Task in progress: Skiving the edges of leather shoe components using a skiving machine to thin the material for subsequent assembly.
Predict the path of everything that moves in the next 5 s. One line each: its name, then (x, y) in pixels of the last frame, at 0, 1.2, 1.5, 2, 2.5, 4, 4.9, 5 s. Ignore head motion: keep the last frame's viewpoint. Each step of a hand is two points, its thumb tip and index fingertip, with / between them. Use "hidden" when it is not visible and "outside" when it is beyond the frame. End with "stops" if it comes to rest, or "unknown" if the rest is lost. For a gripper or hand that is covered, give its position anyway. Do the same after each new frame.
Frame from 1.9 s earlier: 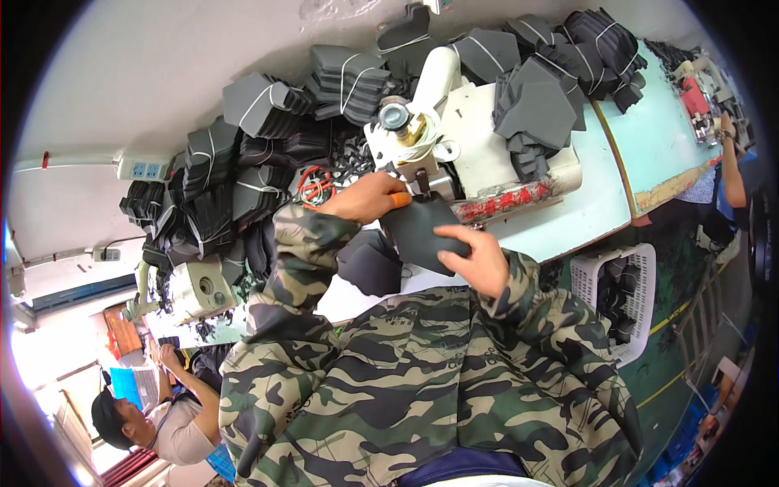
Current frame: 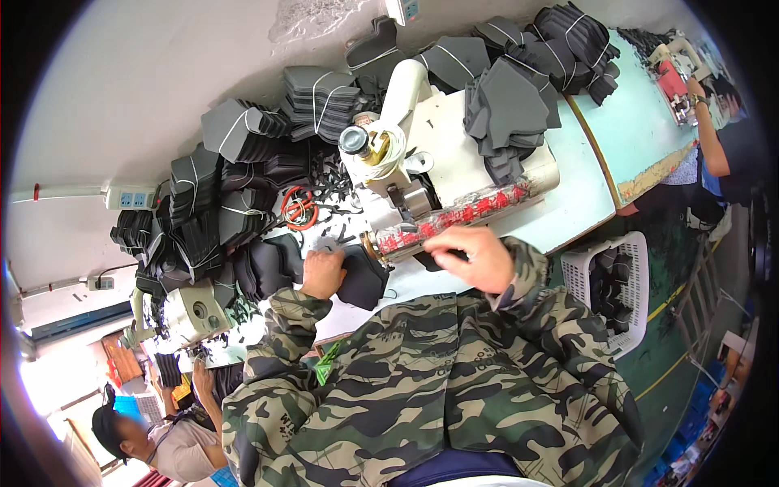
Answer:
black leather piece: (358, 275) (443, 189) (402, 276) (405, 237) (521, 99) stops
black leather piece: hidden hidden hidden hidden (363, 271) (431, 257) (371, 259) (372, 257)
left hand: (346, 270)/(337, 257) (401, 210)/(386, 215) (390, 250)/(393, 260) (396, 201)/(389, 201) (351, 272)/(341, 247) (402, 233)/(420, 240) (372, 224)/(371, 231) (374, 220)/(373, 226)
right hand: (442, 259)/(431, 247) (473, 180)/(460, 168) (432, 289)/(417, 268) (436, 252)/(433, 229) (552, 138)/(534, 111) (452, 272)/(438, 247) (429, 260)/(417, 261) (420, 258)/(407, 262)

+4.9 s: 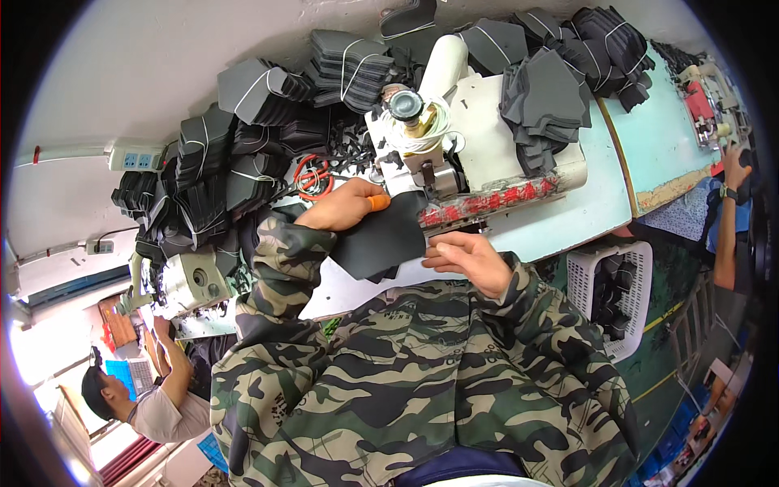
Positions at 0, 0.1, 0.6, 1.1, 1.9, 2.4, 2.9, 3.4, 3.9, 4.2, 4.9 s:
black leather piece: (381, 239) (383, 237) (517, 132) (554, 85) (554, 85) (554, 85) (554, 85) (554, 85) hidden hidden hidden
black leather piece: hidden hidden (366, 252) (366, 250) (418, 232) (442, 204) (428, 257) (391, 240) (514, 152) (553, 93) (553, 93)
black leather piece: hidden hidden hidden hidden hidden hidden hidden hidden (364, 255) (367, 249) (411, 247)
left hand: (386, 202)/(384, 209) (389, 199)/(386, 205) (369, 193)/(357, 188) (354, 243)/(350, 227) (395, 212)/(393, 223) (412, 187)/(406, 179) (399, 222)/(402, 238) (388, 204)/(385, 204) (369, 183)/(361, 179) (356, 251)/(350, 228) (397, 229)/(399, 229)
right hand: (442, 245)/(429, 245) (434, 243)/(419, 245) (538, 147)/(531, 114) (442, 163)/(435, 141) (441, 232)/(437, 212) (462, 193)/(452, 184) (446, 269)/(444, 249) (414, 253)/(404, 230) (516, 155)/(511, 132) (554, 162)/(549, 137) (444, 245)/(435, 233)

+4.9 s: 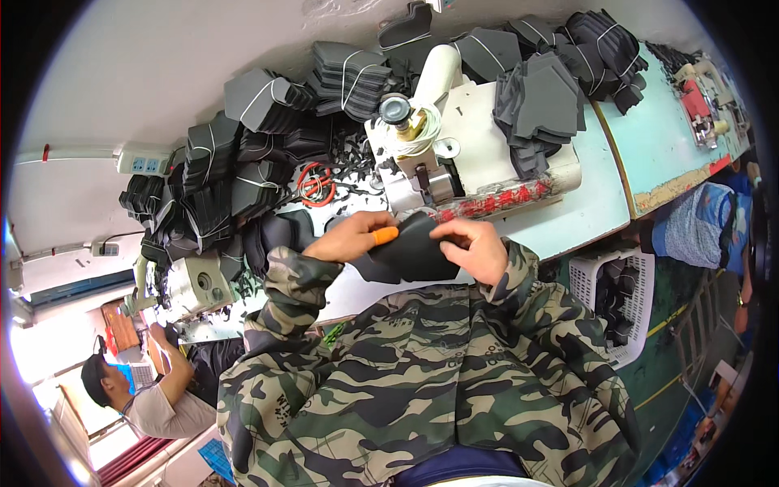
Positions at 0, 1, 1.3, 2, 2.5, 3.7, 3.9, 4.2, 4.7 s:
black leather piece: (411, 250) (444, 218) (395, 256) (487, 168) (559, 96) stops
black leather piece: hidden hidden hidden (380, 259) (384, 269) (445, 223) (459, 183) (437, 250) (398, 247)
left hand: (398, 232)/(400, 233) (416, 226)/(432, 246) (400, 224)/(395, 231) (372, 181)/(369, 189) (376, 264)/(368, 249) (411, 195)/(410, 183) (418, 191)/(410, 193) (406, 221)/(421, 233) (400, 207)/(400, 208)
right hand: (444, 248)/(435, 236) (472, 234)/(465, 216) (424, 273)/(415, 252) (499, 176)/(493, 156) (449, 269)/(439, 256) (465, 218)/(456, 204) (480, 177)/(471, 166) (459, 270)/(453, 248) (423, 257)/(416, 239)

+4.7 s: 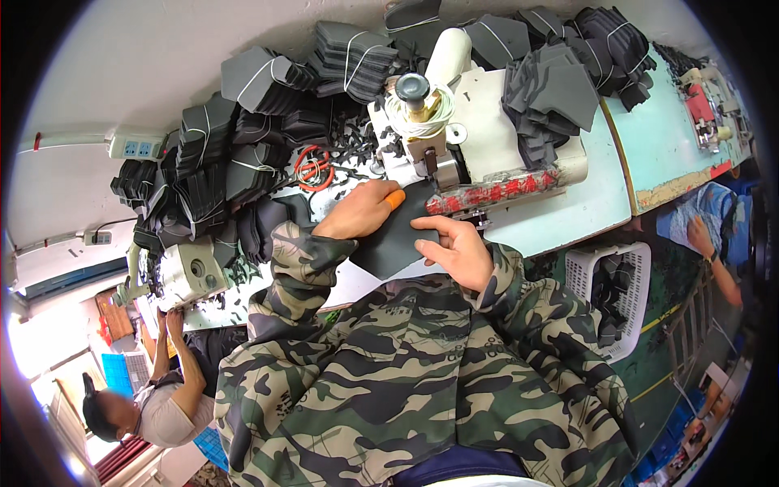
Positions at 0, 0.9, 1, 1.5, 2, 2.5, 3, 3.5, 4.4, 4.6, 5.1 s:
black leather piece: (394, 235) (565, 87) (550, 87) hidden hidden hidden hidden hidden hidden hidden hidden
stack of dark gray leather pieces: (549, 103) (549, 103) (549, 103) (532, 88) (459, 121) (456, 125) (455, 124) (470, 135) (577, 171) stops
stack of black leather pieces: (265, 225) (265, 225) (265, 225) (265, 225) (265, 225) (265, 225) (265, 225) (265, 225) (265, 225) (181, 264) (248, 234)
left hand: (398, 193)/(397, 195) (445, 219)/(444, 218) (473, 224)/(474, 212) (510, 125)/(490, 96) (460, 155)/(413, 101) (445, 148)/(423, 137) (456, 156)/(403, 105) (466, 164)/(454, 103) (281, 256)/(262, 256) (274, 251)/(245, 236) (279, 247)/(268, 239)
right hand: (420, 246)/(413, 227) (583, 128)/(575, 88) (572, 132)/(565, 95) (529, 103)/(529, 95) (475, 127)/(467, 77) (478, 149)/(473, 113) (491, 154)/(478, 96) (480, 156)/(474, 116) (569, 200)/(567, 182) (410, 279)/(400, 252) (293, 216)/(305, 189)

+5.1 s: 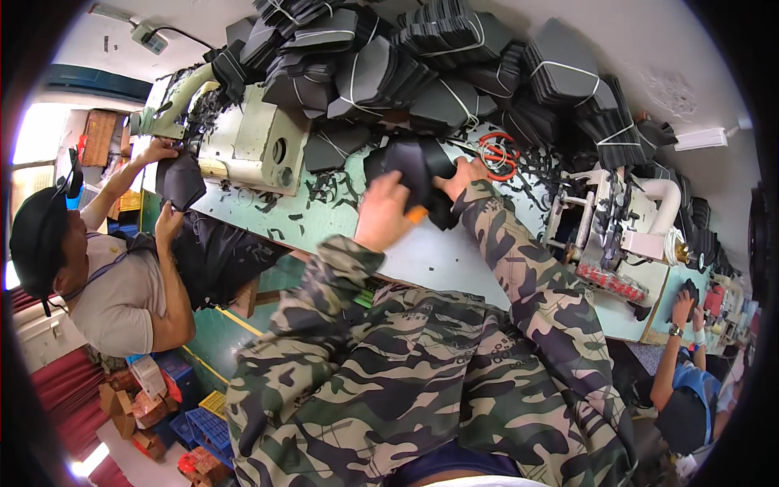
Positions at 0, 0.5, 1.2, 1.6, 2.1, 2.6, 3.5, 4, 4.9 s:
stack of black leather pieces: (411, 174) (424, 184) (547, 320) (572, 335) (599, 352) (625, 333) (640, 331) (671, 269) (667, 275)
left hand: (410, 205)/(400, 186) (436, 209)/(406, 175) (448, 236)/(446, 201) (483, 274)/(488, 244) (507, 256)/(513, 242) (520, 223)/(510, 221) (615, 330)/(630, 290) (646, 276)/(675, 230) (631, 270)/(671, 244)
right hand: (434, 179)/(459, 162) (427, 190)/(432, 177) (564, 353)/(565, 296) unknown

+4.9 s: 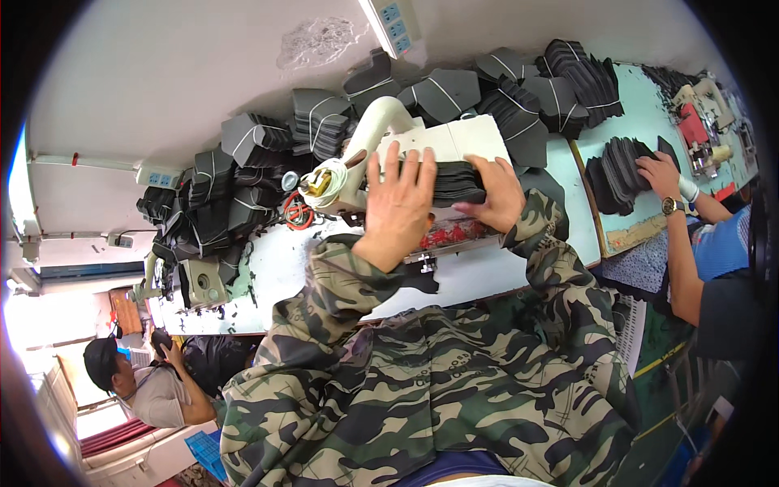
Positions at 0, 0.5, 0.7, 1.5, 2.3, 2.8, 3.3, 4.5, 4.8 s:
stack of black leather pieces: (450, 184) (448, 175) (478, 186) (491, 192) (384, 282) (400, 277) stops
left hand: (430, 211)/(433, 149) (432, 202)/(431, 143) (451, 194)/(455, 147) (464, 214)/(456, 148) (380, 243)/(382, 238) (380, 238)/(385, 234) (376, 241)/(378, 245) (383, 231)/(385, 230) (388, 224)/(385, 229)
right hand: (465, 212)/(475, 147) (468, 200)/(478, 138) (489, 208)/(489, 143) (501, 206)/(532, 148) (412, 284)/(395, 288) (426, 283)/(410, 292) (427, 282)/(413, 286) stops

